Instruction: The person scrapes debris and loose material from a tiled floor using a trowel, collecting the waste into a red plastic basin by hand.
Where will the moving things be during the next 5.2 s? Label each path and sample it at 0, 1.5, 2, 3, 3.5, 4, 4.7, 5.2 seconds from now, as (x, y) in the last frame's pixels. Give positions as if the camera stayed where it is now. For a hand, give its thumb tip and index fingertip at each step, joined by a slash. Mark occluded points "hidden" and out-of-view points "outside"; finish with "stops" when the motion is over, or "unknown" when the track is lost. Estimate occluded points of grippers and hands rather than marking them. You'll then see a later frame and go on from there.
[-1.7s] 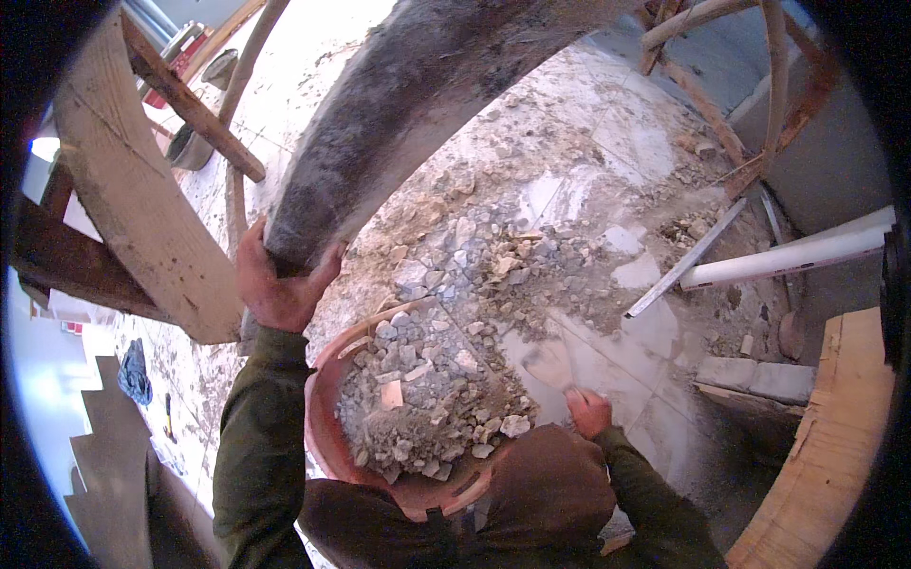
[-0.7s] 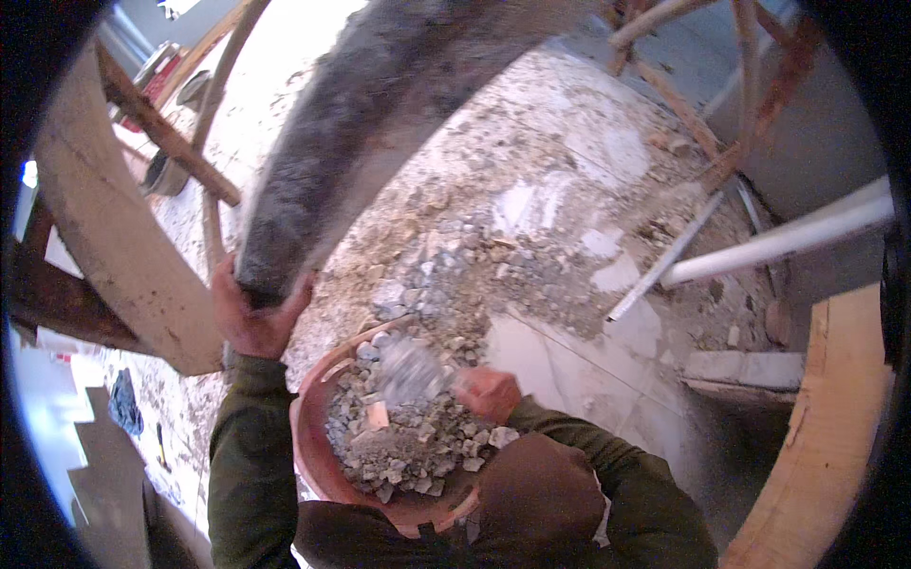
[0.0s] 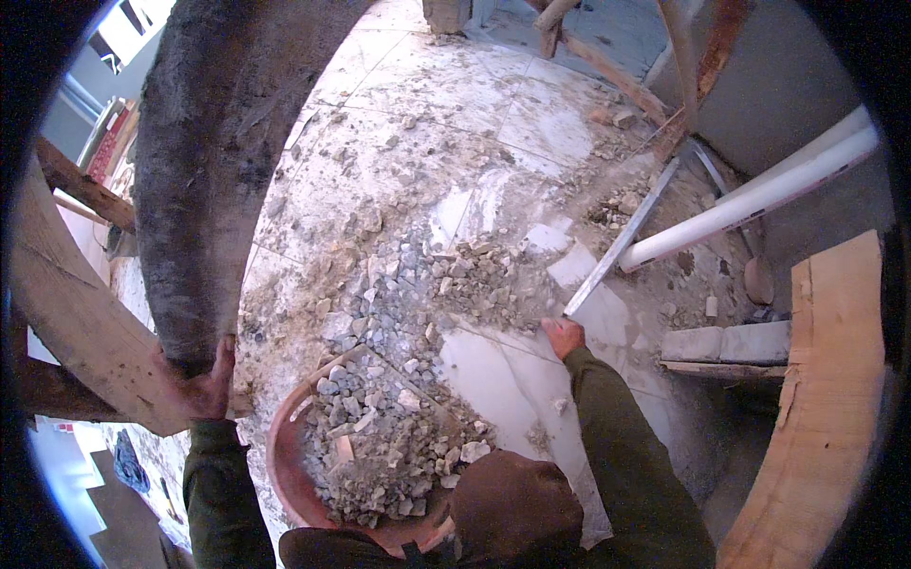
metal scraper trowel: (535, 324) (466, 291) (412, 332) (514, 247) (457, 270) (445, 247) hidden hidden
left hand: (220, 343)/(172, 332) (236, 344)/(174, 326) (236, 341)/(178, 326) (238, 345)/(176, 329) (230, 347)/(168, 334) (243, 337)/(178, 322) stops
right hand: (546, 326)/(555, 330) (473, 296)/(483, 302) (441, 358)/(449, 352) (531, 235)/(535, 238) (464, 253)/(469, 256) (450, 223)/(451, 220) (379, 190)/(378, 187) (348, 228)/(345, 226)

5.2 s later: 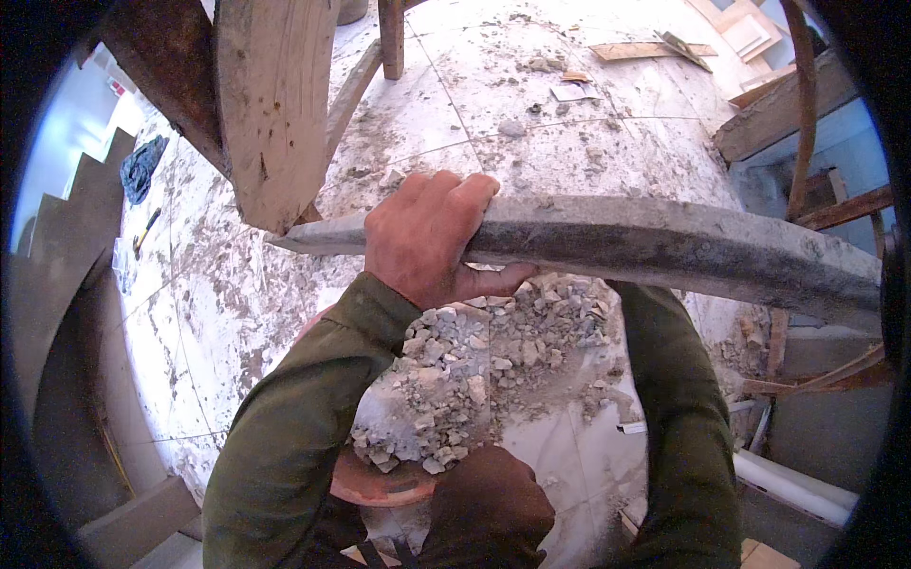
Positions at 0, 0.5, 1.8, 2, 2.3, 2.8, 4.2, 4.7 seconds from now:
metal scraper trowel: hidden hidden hidden hidden (545, 315) (575, 268) (581, 332) (564, 322)
right hand: (585, 229)/(582, 223) (562, 253)/(557, 246) (556, 257)/(550, 246) (557, 225)/(557, 217) (565, 323)/(566, 317) (598, 282)/(597, 280) (600, 334)/(596, 327) (583, 324)/(581, 321)

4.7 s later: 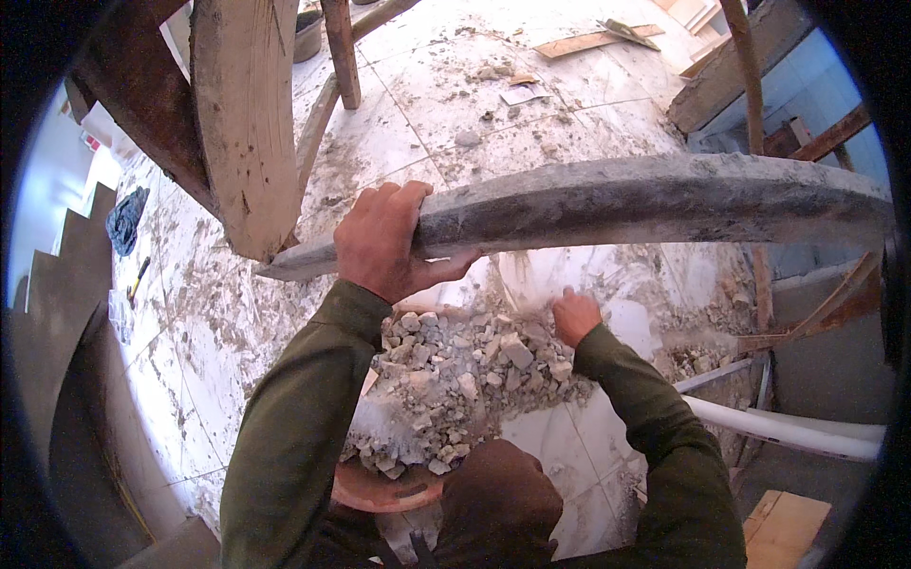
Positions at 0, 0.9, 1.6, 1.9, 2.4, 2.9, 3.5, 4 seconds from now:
metal scraper trowel: (532, 309) (585, 308) (591, 354) (638, 351) (570, 361) (501, 365) (535, 333) (424, 383)
right hand: (551, 307)/(548, 305) (606, 326)/(604, 320) (619, 374)/(619, 360) (656, 360)/(661, 355) (576, 368)/(581, 355) (547, 369)/(547, 356) (549, 337)/(551, 322) (473, 377)/(469, 366)

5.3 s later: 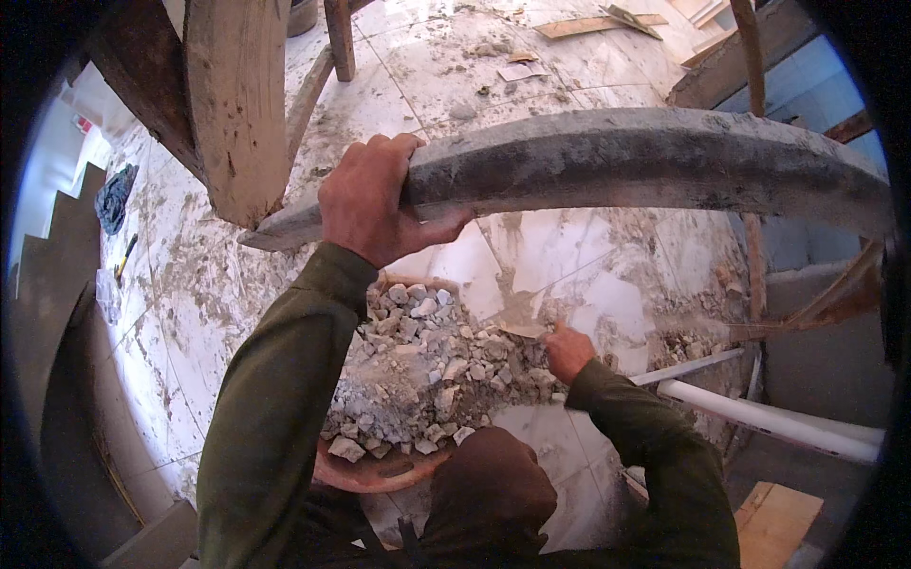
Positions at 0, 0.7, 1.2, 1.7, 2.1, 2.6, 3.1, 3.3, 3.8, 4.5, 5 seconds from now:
metal scraper trowel: (521, 321) (547, 282) (590, 293) (535, 334) (453, 359) (507, 315) (458, 328) (493, 246) (511, 351) (645, 333) (557, 360)
right hand: (557, 335)/(553, 329) (571, 288)/(563, 280) (623, 303)/(621, 297) (547, 336)/(546, 328) (513, 350)/(505, 340) (526, 319)/(530, 311) (513, 319)/(509, 311) (523, 252)/(523, 246) (547, 361)/(540, 349) (672, 335)/(672, 330) (571, 360)/(570, 354)

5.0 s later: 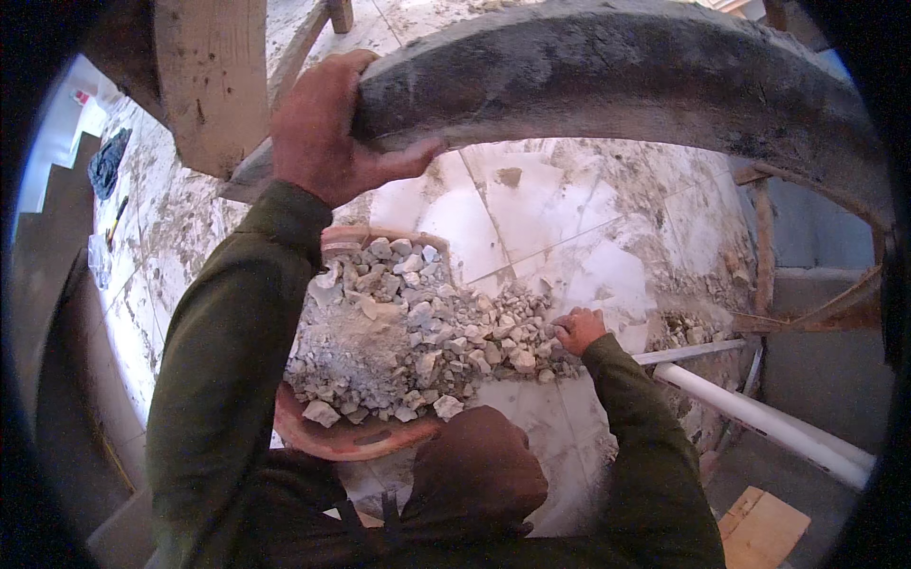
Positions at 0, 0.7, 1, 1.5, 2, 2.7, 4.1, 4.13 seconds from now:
metal scraper trowel: (547, 330) (588, 276) (518, 304) (448, 330) (471, 239) (497, 291) (573, 414) (577, 420)
right hand: (562, 331)/(562, 325) (611, 285)/(615, 280) (538, 303)/(537, 296) (488, 327)/(490, 319) (499, 234)/(505, 231) (519, 298)/(529, 290) (589, 431)/(594, 431) (592, 438)/(596, 440)

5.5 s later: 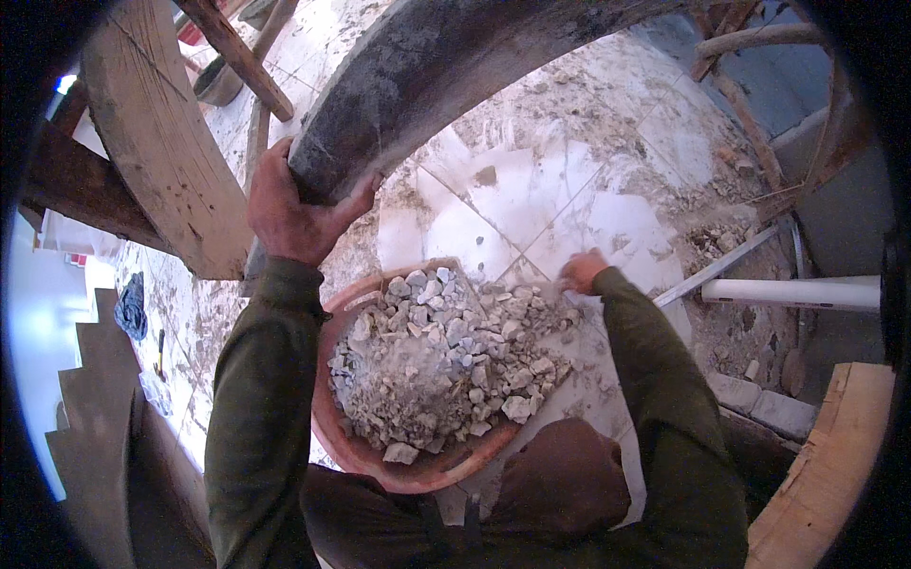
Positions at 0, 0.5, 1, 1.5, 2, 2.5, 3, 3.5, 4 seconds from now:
metal scraper trowel: (548, 289) (463, 356) (635, 391) (600, 358) (554, 344) (520, 316) (486, 330) (511, 219) (400, 275)
red plastic basin: (424, 376) (424, 376) (424, 376) (424, 376) (418, 376) (394, 400) stops
left hand: (372, 183)/(299, 137) (374, 179)/(307, 135) (376, 179)/(307, 133) (327, 330)/(281, 272) (330, 426)/(323, 412) (315, 461)/(309, 445) (312, 463)/(311, 457) (311, 463)/(310, 456) (321, 466)/(319, 459)
right hand: (564, 291)/(564, 279) (507, 350)/(512, 338) (655, 399)/(660, 396) (627, 365)/(631, 361) (566, 347)/(572, 342) (553, 323)/(554, 315) (518, 322)/(524, 311) (539, 212)/(546, 205) (419, 281)/(425, 275)

